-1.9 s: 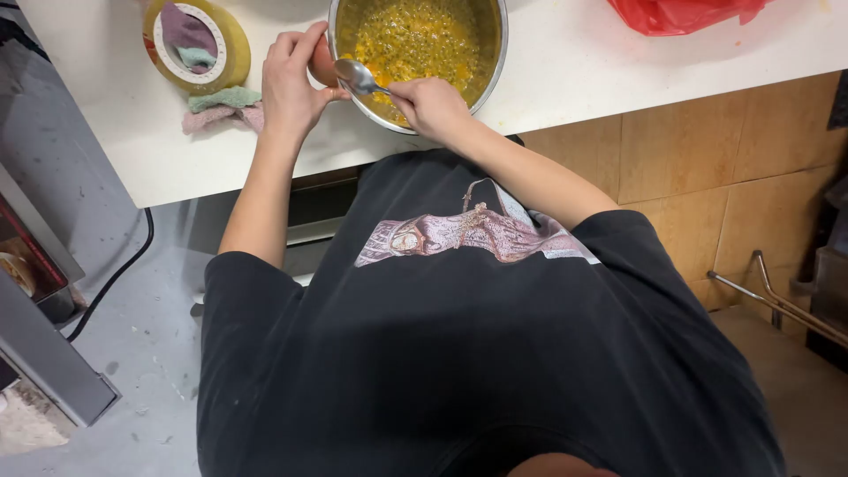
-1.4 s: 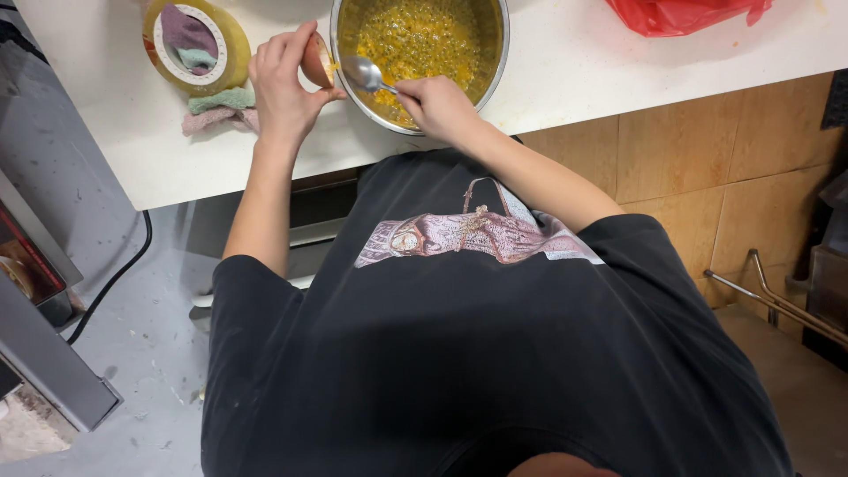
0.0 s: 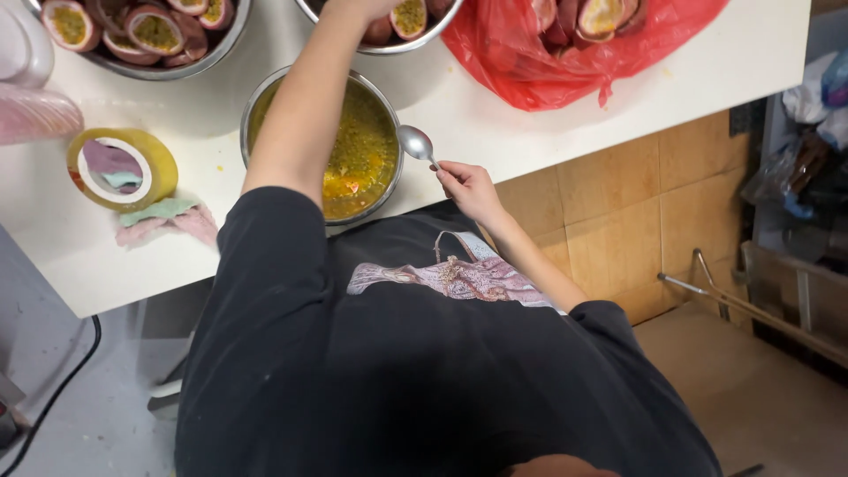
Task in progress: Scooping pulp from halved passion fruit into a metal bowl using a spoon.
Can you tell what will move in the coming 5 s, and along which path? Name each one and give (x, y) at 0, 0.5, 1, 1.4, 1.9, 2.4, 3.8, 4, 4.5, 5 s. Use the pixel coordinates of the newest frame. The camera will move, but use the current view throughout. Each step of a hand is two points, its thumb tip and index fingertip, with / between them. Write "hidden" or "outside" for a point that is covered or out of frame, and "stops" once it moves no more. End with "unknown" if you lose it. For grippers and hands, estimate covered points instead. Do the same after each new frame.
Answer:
metal spoon: (420, 147) (420, 141) (363, 141) (295, 149) (255, 153) (265, 152) (287, 182) (284, 151) (289, 147) (287, 136)
passion fruit half: hidden hidden (266, 122) (261, 136) (254, 144) (263, 140) (257, 130) (260, 128) (273, 126) (277, 126)
right hand: (438, 172)/(430, 169) (440, 166)/(431, 163) (391, 164)/(381, 161) (341, 171)/(321, 147) (305, 170)/(276, 156) (316, 167)/(280, 156) (324, 178)/(302, 170) (323, 163)/(303, 154) (328, 168)/(304, 156) (331, 157)/(304, 138)

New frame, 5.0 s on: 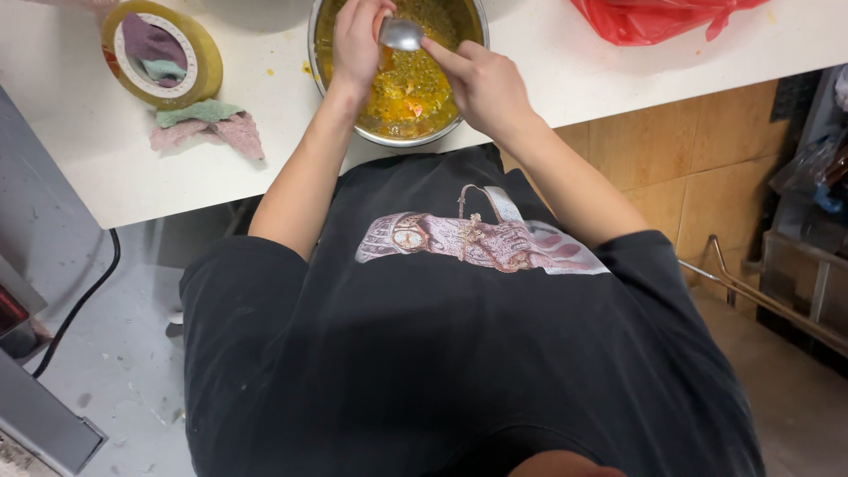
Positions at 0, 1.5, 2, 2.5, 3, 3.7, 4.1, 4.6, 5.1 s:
metal spoon: (407, 37) (384, 82) (373, 83) (408, 63) (424, 59) (408, 96) (426, 69) (431, 84) (422, 70)
passion fruit half: (383, 29) (306, 32) (299, 53) (373, 63) (386, 59) (389, 66) (382, 58) (386, 47) (366, 49)
left hand: outside/(388, 11) (315, 25)/(314, 28) (275, 29)/(290, 25) (346, 25)/(374, 37) (351, 23)/(387, 34) (339, 21)/(395, 43) (326, 19)/(384, 31) (351, 16)/(389, 28) (332, 18)/(358, 23)
right hand: (449, 71)/(427, 42) (423, 107)/(402, 82) (406, 105)/(391, 87) (450, 102)/(434, 76) (465, 99)/(447, 71) (449, 120)/(425, 109) (465, 103)/(448, 80) (469, 112)/(453, 89) (463, 110)/(448, 88)

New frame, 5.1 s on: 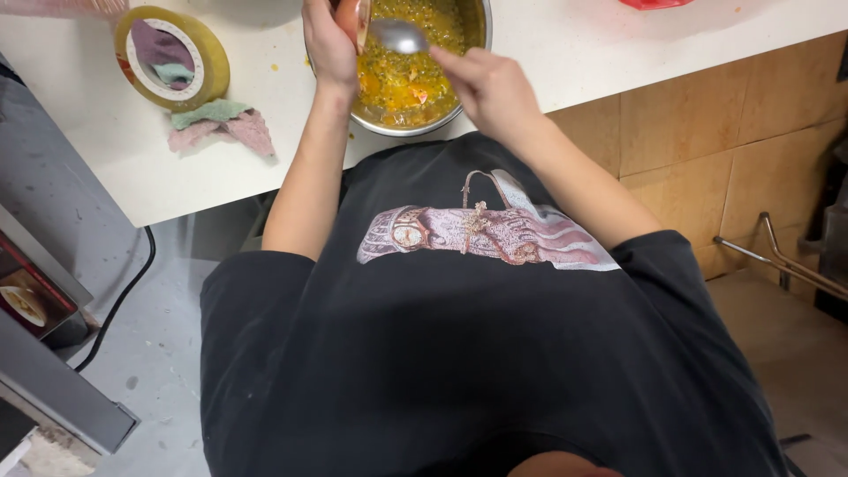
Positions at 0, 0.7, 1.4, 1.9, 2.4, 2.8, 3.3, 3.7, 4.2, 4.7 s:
metal spoon: (407, 38) (365, 66) (382, 59) (365, 61) (367, 62) (443, 54) (542, 67) (547, 29) (543, 4) outside
passion fruit half: (352, 21) (287, 33) (317, 35) (317, 39) (295, 34) (350, 4) hidden hidden hidden hidden
left hand: outside (250, 23)/(273, 4) (285, 19)/(315, 15) (281, 25)/(307, 12) (244, 30)/(281, 4) outside outside (418, 19)/outside (427, 150)/(412, 141) (428, 144)/(427, 142)
right hand: (455, 80)/(437, 56) (398, 91)/(385, 66) (415, 90)/(409, 69) (395, 88)/(388, 69) (399, 90)/(390, 74) (472, 81)/(467, 66) (546, 78)/(540, 62) (579, 60)/(578, 51) (579, 39)/(579, 31) (591, 33)/(591, 25)

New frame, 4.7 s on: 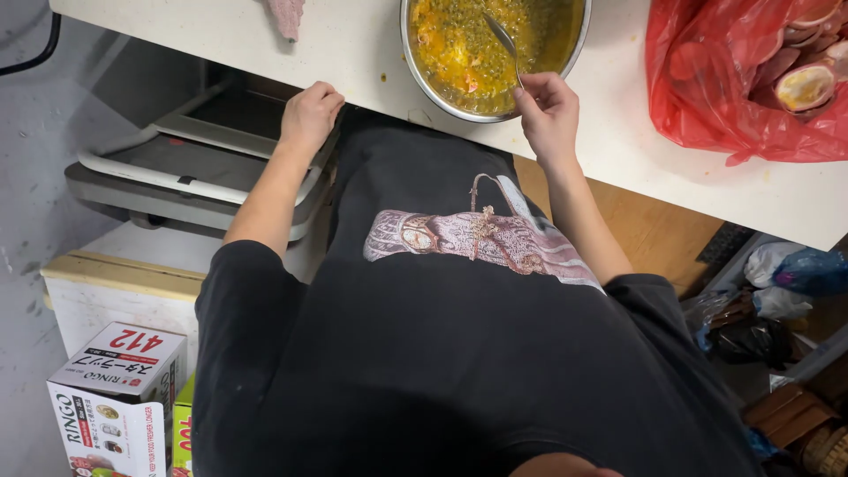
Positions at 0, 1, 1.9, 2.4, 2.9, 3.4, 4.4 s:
metal spoon: (506, 42) (519, 42) (485, 51) (497, 47) (495, 54) (396, 105) (380, 29)
right hand: (518, 89)/(521, 84) (526, 91)/(528, 84) (494, 102)/(498, 95) (500, 100)/(504, 92) (499, 105)/(502, 97) (422, 137)/(422, 128) (398, 84)/(398, 44)

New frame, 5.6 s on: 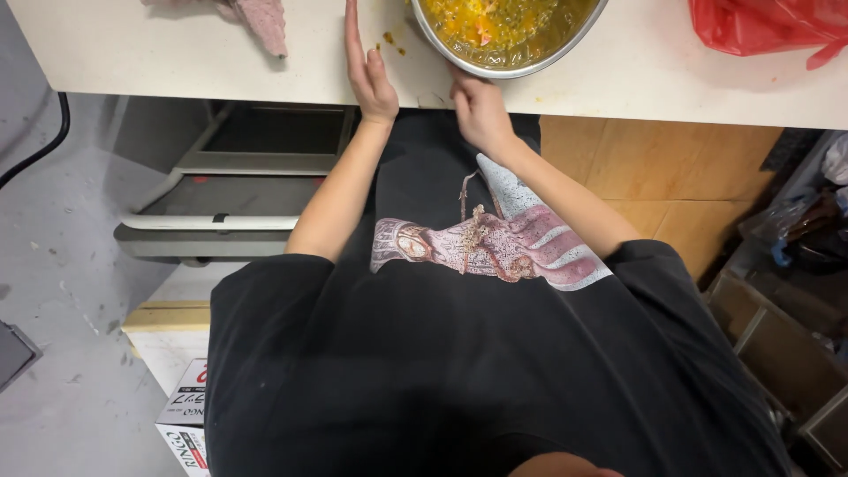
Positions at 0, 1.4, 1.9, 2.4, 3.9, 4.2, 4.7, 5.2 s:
metal spoon: hidden (516, 19) (553, 13) (517, 18) (409, 86) (520, 28) (541, 35) (536, 28)
left hand: (373, 54)/(353, 6) (462, 10)/outside outside unknown
right hand: (455, 93)/(442, 70) (526, 83)/(520, 49) (556, 72)/(556, 36) (528, 83)/(522, 47) (444, 129)/(422, 104) (526, 92)/(523, 57) (548, 92)/(543, 61) (544, 88)/(540, 55)

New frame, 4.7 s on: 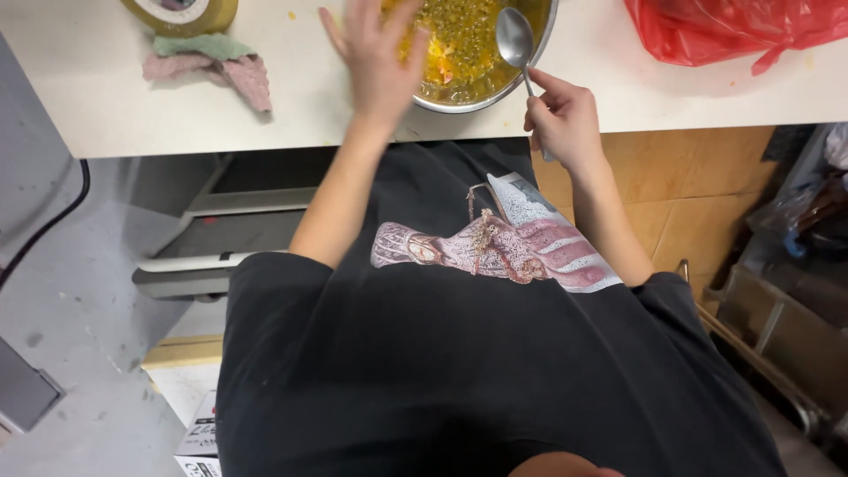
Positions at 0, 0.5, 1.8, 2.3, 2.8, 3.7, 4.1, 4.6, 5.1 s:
metal spoon: (518, 48) (513, 42) (519, 55) (519, 68) (565, 34) (469, 14) (464, 17) (465, 32) (467, 21)
passion fruit half: hidden hidden hidden hidden outside (445, 9) (434, 26) (439, 29) (436, 33)
left hand: (427, 41)/(418, 8) (348, 68)/(366, 51) unknown
right hand: (531, 101)/(524, 72) (526, 98)/(519, 66) (528, 111)/(525, 80) (525, 123)/(523, 94) (553, 105)/(555, 74) (517, 69)/(497, 31) (510, 68)/(488, 36) (513, 73)/(491, 50) (516, 55)/(496, 37)

